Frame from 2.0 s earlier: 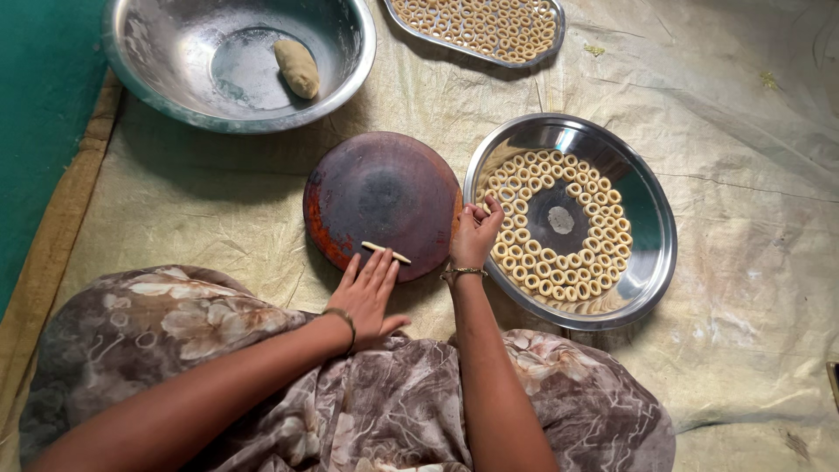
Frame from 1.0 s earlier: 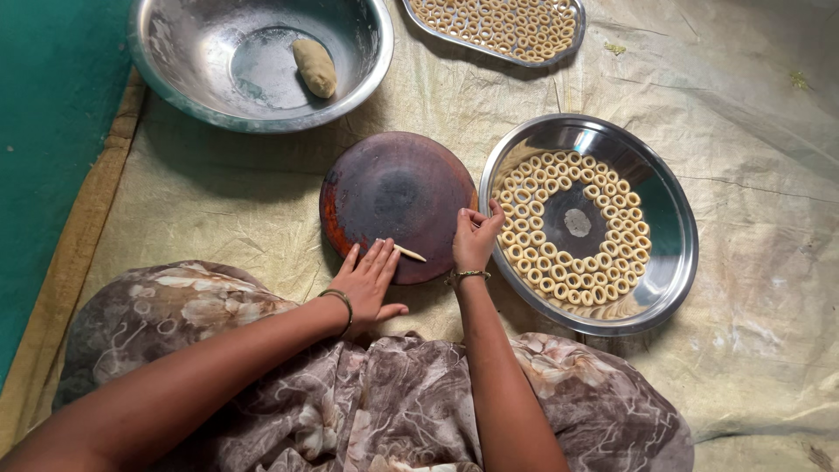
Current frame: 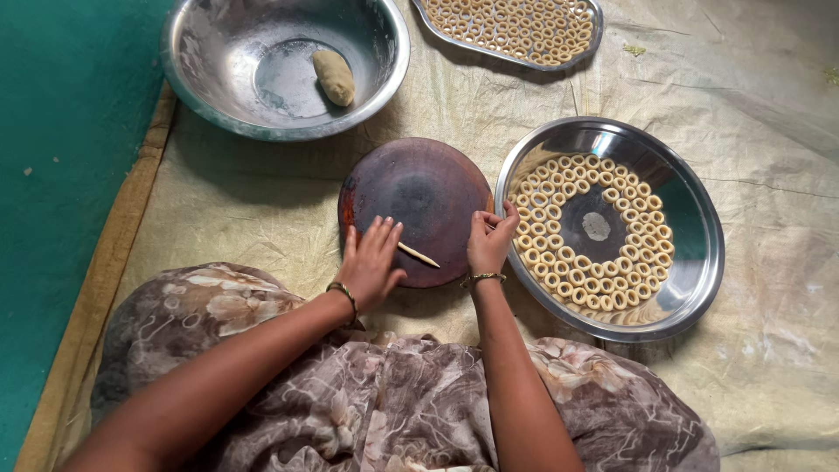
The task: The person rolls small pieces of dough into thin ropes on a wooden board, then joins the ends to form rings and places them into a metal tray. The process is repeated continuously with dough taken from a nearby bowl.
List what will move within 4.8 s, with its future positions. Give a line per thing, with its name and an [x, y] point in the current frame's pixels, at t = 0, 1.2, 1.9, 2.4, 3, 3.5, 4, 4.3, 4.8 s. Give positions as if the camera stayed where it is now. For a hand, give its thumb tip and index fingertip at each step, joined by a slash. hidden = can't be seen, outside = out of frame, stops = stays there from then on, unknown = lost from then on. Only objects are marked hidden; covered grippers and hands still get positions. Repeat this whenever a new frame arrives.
small piece of dough (rope/ring): [410, 252] [404, 231] [401, 227] [406, 234] [403, 232] [404, 235] [402, 241] stops
left hand: [405, 273]/[398, 225] [381, 227]/[382, 221] [379, 218]/[386, 204] [392, 224]/[395, 217] [398, 228]/[401, 220] [401, 230]/[404, 225] [396, 226]/[405, 231] [401, 240]/[405, 243] [392, 233]/[398, 237]
right hand: [478, 214]/[506, 204] [423, 241]/[423, 228] [424, 231]/[422, 217] [418, 228]/[422, 218] [410, 234]/[407, 226] [409, 234]/[409, 229] [410, 235]/[407, 231] [406, 246]/[405, 231] [564, 192]/[589, 179]

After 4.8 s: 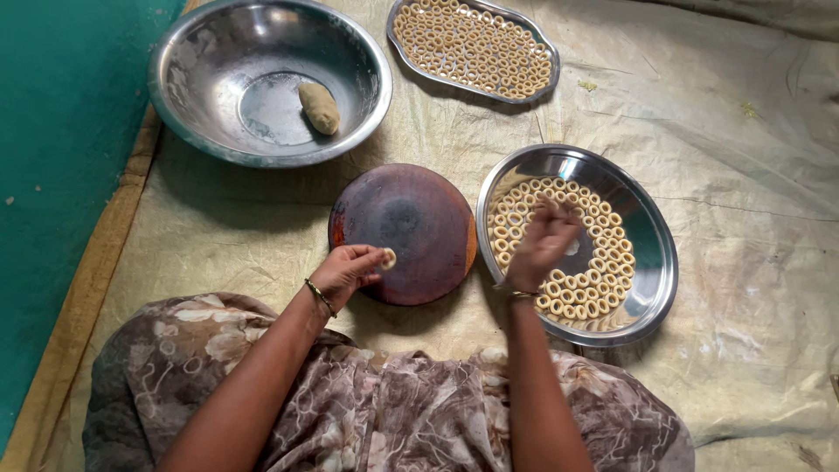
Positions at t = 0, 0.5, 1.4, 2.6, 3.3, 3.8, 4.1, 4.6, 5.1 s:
right hand: [544, 209]/[565, 197] [438, 230]/[442, 218] [401, 245]/[401, 231] [402, 255]/[397, 246] [398, 250]/[396, 239] [396, 253]/[396, 241] [400, 250]/[401, 235] [399, 256]/[399, 239] [403, 251]/[407, 233]

